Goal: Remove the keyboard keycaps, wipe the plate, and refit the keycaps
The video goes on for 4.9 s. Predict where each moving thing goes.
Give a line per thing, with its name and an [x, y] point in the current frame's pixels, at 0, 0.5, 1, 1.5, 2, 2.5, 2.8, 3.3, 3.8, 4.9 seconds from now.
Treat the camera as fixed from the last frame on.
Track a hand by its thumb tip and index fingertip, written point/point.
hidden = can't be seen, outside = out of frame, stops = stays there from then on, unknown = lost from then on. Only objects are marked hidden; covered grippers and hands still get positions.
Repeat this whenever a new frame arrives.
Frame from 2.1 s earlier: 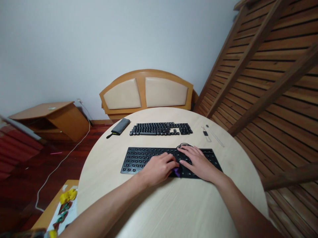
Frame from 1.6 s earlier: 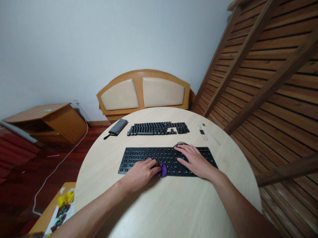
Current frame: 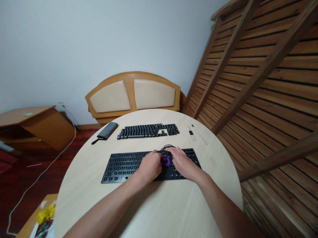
purple cloth: [166, 161] [131, 163] [110, 154] [163, 162] [163, 162] [163, 161] [155, 161] [155, 166] [154, 163] [162, 160]
left hand: [157, 162]/[161, 161] [125, 162]/[128, 162] [106, 156]/[107, 156] [157, 164]/[161, 160] [155, 161]/[164, 161] [155, 164]/[164, 162] [157, 156]/[160, 156] [153, 159]/[155, 163] [147, 155]/[147, 159] [156, 167]/[155, 169]
right hand: [175, 159]/[164, 151] [176, 159]/[165, 151] [175, 159]/[165, 151] [175, 159]/[165, 152] [176, 158]/[166, 150] [176, 158]/[165, 150] [172, 154]/[165, 150] [162, 158]/[159, 156] [164, 158]/[162, 159] [164, 150]/[165, 150]

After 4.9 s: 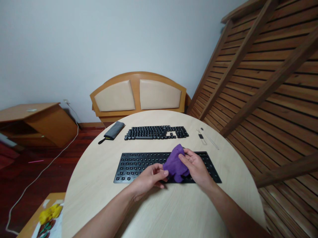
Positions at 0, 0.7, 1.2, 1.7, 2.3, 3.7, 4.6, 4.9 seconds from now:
purple cloth: [175, 165] [170, 161] [169, 166] [169, 174] [165, 168] [206, 139] [212, 134] [215, 136]
left hand: [170, 173]/[166, 174] [162, 161]/[162, 156] [157, 158]/[157, 162] [161, 168]/[164, 164] [151, 160]/[149, 151] [151, 161]/[150, 152] [151, 161]/[150, 153] [152, 157]/[149, 150]
right hand: [178, 155]/[177, 154] [179, 159]/[176, 149] [178, 163]/[178, 167] [173, 167]/[169, 160] [170, 169]/[164, 168] [209, 135]/[204, 132] [214, 136]/[212, 132] [195, 135]/[192, 133]

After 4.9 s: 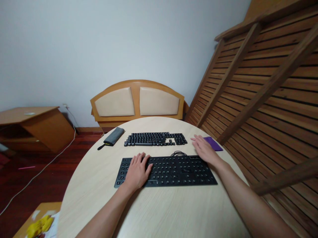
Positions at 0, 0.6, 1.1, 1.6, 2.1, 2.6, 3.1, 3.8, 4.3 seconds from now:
small black keycap: [126, 145] [126, 145] [126, 144] [125, 145] [125, 160] [122, 168] [121, 172] stops
left hand: [151, 164]/[149, 156] [145, 159]/[145, 153] [124, 145]/[125, 143] [124, 147]/[124, 145] [124, 162]/[125, 160] [120, 170]/[121, 168] [119, 175]/[122, 172] [120, 176]/[123, 174] [119, 177]/[124, 174]
right hand: [193, 142]/[190, 140] [171, 161]/[168, 153] stops

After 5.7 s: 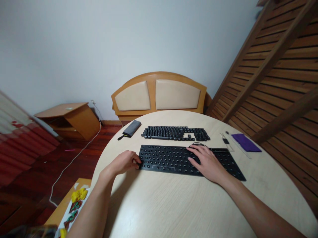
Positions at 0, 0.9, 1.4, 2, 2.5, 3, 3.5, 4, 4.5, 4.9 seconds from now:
small black keycap: [146, 137] [146, 137] [147, 137] [136, 146] [145, 157] [144, 162] [144, 164] stops
left hand: [137, 167]/[141, 167] [142, 145]/[143, 143] [146, 138]/[147, 136] [135, 146]/[137, 145] [145, 157]/[147, 157] [144, 164]/[147, 164] [142, 164]/[147, 165] stops

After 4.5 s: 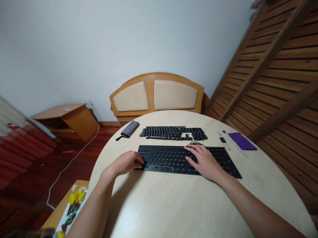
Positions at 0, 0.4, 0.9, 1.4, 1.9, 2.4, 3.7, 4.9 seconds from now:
small black keycap: [148, 138] [148, 138] [148, 138] [148, 138] [148, 138] [148, 138] [148, 138] [141, 143]
left hand: [140, 166]/[144, 166] [140, 167]/[143, 167] [138, 168]/[142, 167] [139, 166]/[142, 165] [138, 167]/[142, 165] [140, 167]/[143, 165] [147, 159]/[145, 160] [141, 144]/[143, 142]

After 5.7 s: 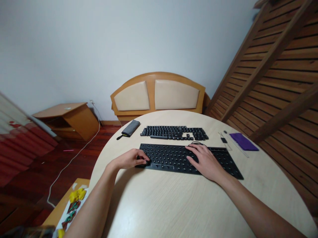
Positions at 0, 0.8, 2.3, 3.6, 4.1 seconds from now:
black spacebar keycap: [159, 138] [159, 138] [159, 138] [164, 158] [166, 164]
left hand: [147, 163]/[150, 163] [146, 164]/[151, 165] [155, 147]/[155, 146] [158, 161]/[160, 159] [160, 166]/[163, 163]
right hand: [188, 156]/[186, 148] [188, 156]/[186, 148] [188, 156]/[185, 148] [183, 158]/[179, 150] [174, 165]/[172, 163]

